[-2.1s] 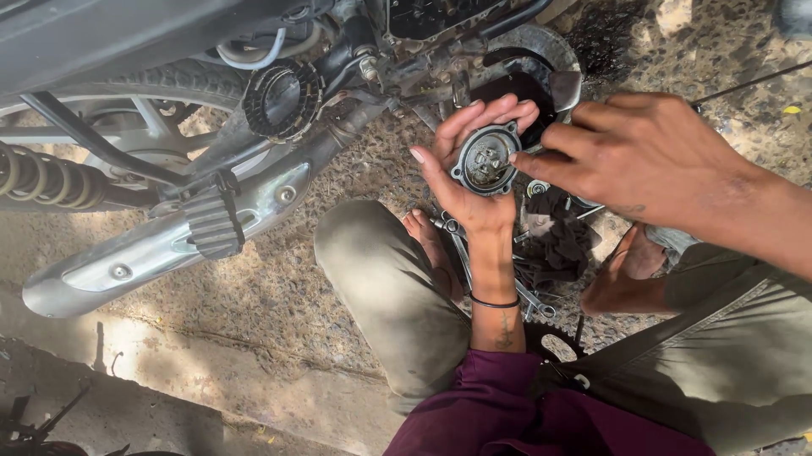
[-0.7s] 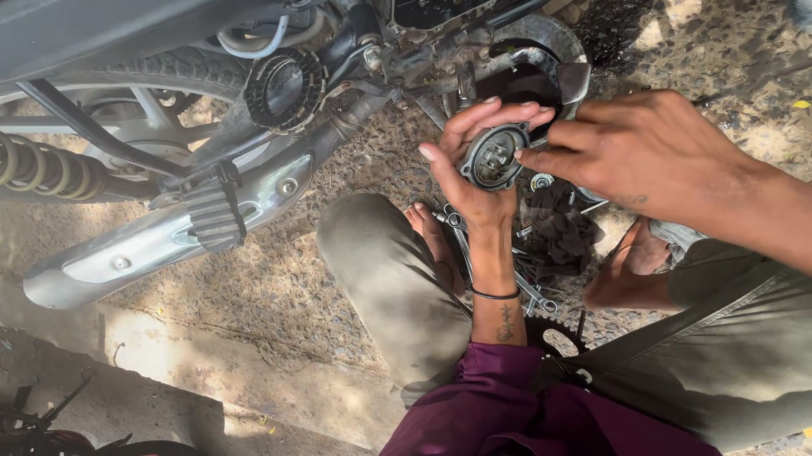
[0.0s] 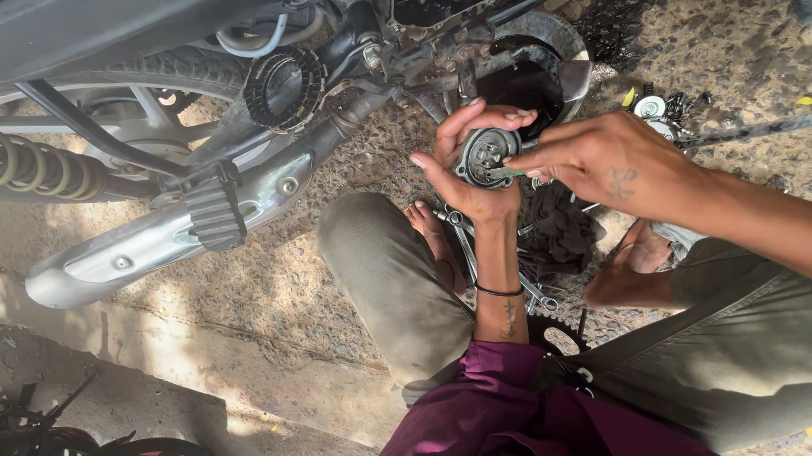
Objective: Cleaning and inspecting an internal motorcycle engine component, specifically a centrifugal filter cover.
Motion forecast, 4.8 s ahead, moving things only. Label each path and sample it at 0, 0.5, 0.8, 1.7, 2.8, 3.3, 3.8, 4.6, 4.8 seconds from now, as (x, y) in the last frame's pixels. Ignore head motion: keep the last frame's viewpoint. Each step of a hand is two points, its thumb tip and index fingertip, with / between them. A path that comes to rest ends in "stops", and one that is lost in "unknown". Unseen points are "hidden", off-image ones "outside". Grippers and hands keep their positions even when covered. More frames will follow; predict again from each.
round metal centrifugal filter cover: (488, 158) (457, 159) (453, 159) (479, 157) (476, 162) (479, 162) (485, 154) (460, 154) (470, 150)
hacksaw blade: (695, 141) (811, 95) (756, 86) hidden (720, 166) stops
dark rag with blue patch: (560, 229) (560, 229) (560, 229) (560, 229) (575, 222) (573, 220) (581, 209) (561, 198) (516, 209)
left hand: (413, 161)/(482, 109) (378, 172)/(431, 118) (371, 170)/(426, 120) (396, 150)/(448, 110) (408, 136)/(475, 109) (415, 133)/(478, 104) (417, 132)/(472, 102) (411, 125)/(445, 99) (421, 131)/(464, 106)
right hand: (547, 174)/(514, 164) (630, 141)/(603, 135) (766, 121)/(738, 109) (722, 162)/(716, 146) (604, 205)/(603, 195) (609, 214)/(600, 207) (603, 220)/(573, 176) (533, 158)/(518, 111) (521, 189)/(480, 159)

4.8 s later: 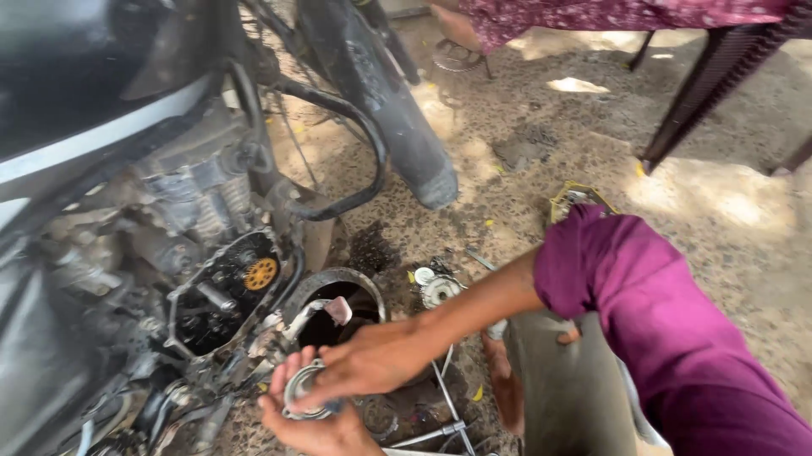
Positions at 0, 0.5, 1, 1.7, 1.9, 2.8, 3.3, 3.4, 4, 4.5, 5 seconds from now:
round metal centrifugal filter cover: (306, 389) (313, 415) (314, 418) (309, 408) (304, 417) (296, 424) (302, 419) (311, 415) (304, 418) (294, 416) (304, 415)
dark rag with blue patch: (362, 403) (291, 430) outside outside outside outside outside outside outside outside outside
left hand: (259, 407)/(283, 366) (264, 433)/(294, 392) (256, 451)/(288, 393) (264, 455)/(292, 375) outside/(284, 386) outside/(262, 395) outside/(263, 389) outside/(267, 389) outside/(270, 381) outside/(262, 379) outside/(262, 382)
right hand: (354, 387)/(304, 396) (366, 403)/(319, 389) (374, 415)/(337, 411) (369, 396)/(297, 411) (348, 391)/(278, 378) (357, 411)/(290, 387) (346, 381)/(302, 375) (337, 375)/(303, 365) (367, 384)/(330, 396) (360, 391)/(324, 371) (358, 382)/(318, 363)

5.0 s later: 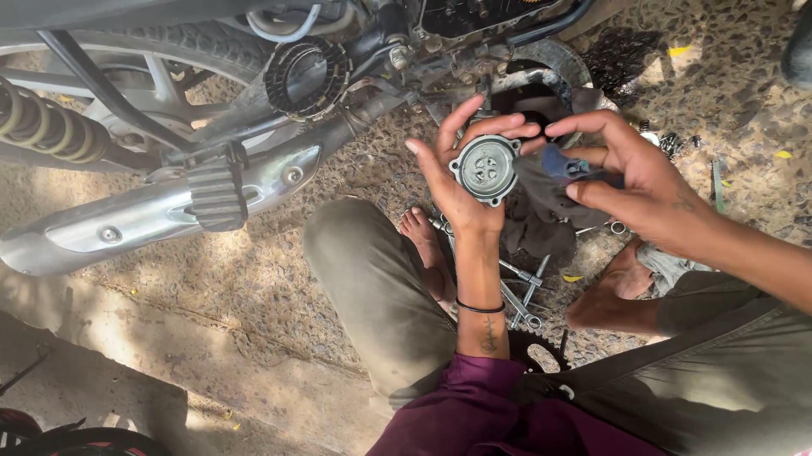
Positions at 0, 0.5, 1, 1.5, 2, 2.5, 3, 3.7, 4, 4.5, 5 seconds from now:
round metal centrifugal filter cover: (486, 167) (512, 171) (512, 174) (485, 172) (487, 171) (498, 174) (506, 185) (504, 185) (503, 177) (480, 177) (496, 176)
dark rag with blue patch: (551, 196) (536, 211) (543, 217) (553, 198) (554, 205) (569, 187) (534, 226) (545, 219) (565, 207) (551, 209) (559, 206)
left hand: (406, 149)/(475, 99) (449, 133)/(544, 114) (456, 120)/(541, 117) (411, 129)/(496, 108) (414, 128)/(495, 101) (442, 128)/(515, 108) (454, 126)/(533, 118) (440, 201)/(517, 123) (422, 191)/(485, 112) (387, 163)/(465, 107) (415, 169)/(495, 110)
right hand: (571, 192)/(554, 136) (566, 210)/(547, 177) (579, 199)/(560, 182) (576, 183)/(572, 151) (574, 203)/(575, 173) (596, 186)/(588, 126) (589, 211)/(534, 182) (561, 244)/(530, 177) (569, 225)/(551, 159) (589, 204)/(575, 174) (579, 200)/(584, 173)

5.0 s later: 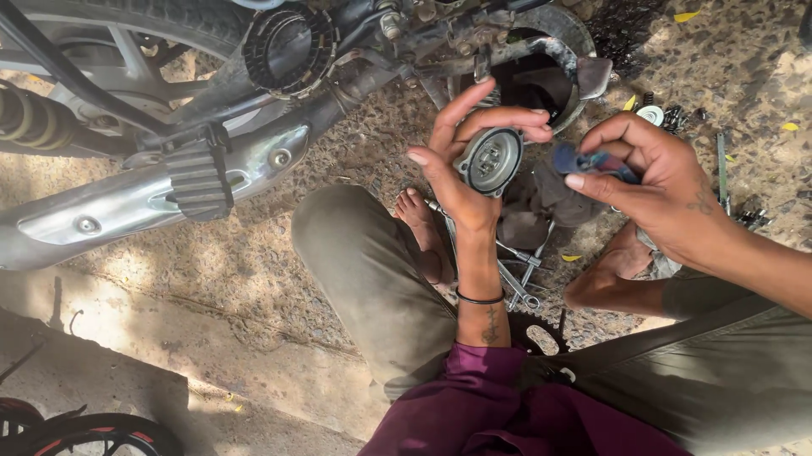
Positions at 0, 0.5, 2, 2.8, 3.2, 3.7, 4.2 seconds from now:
round metal centrifugal filter cover: (491, 161) (510, 164) (526, 162) (524, 183) (505, 187) (518, 181) (507, 192)
dark rag with blue patch: (558, 190) (560, 195) (565, 210) (599, 197) (586, 214) (562, 217) (560, 237)
left hand: (404, 156)/(489, 89) (427, 163)/(505, 105) (486, 100)/(538, 89) (551, 148)/(559, 164) (549, 178)/(537, 186) (550, 184)/(541, 199) (538, 184)/(536, 198)
right hand: (579, 184)/(584, 155) (568, 199)/(569, 183) (584, 197)/(576, 179) (608, 175)/(582, 138) (621, 223)/(625, 193) (615, 186)/(612, 192) (608, 253)/(599, 223)

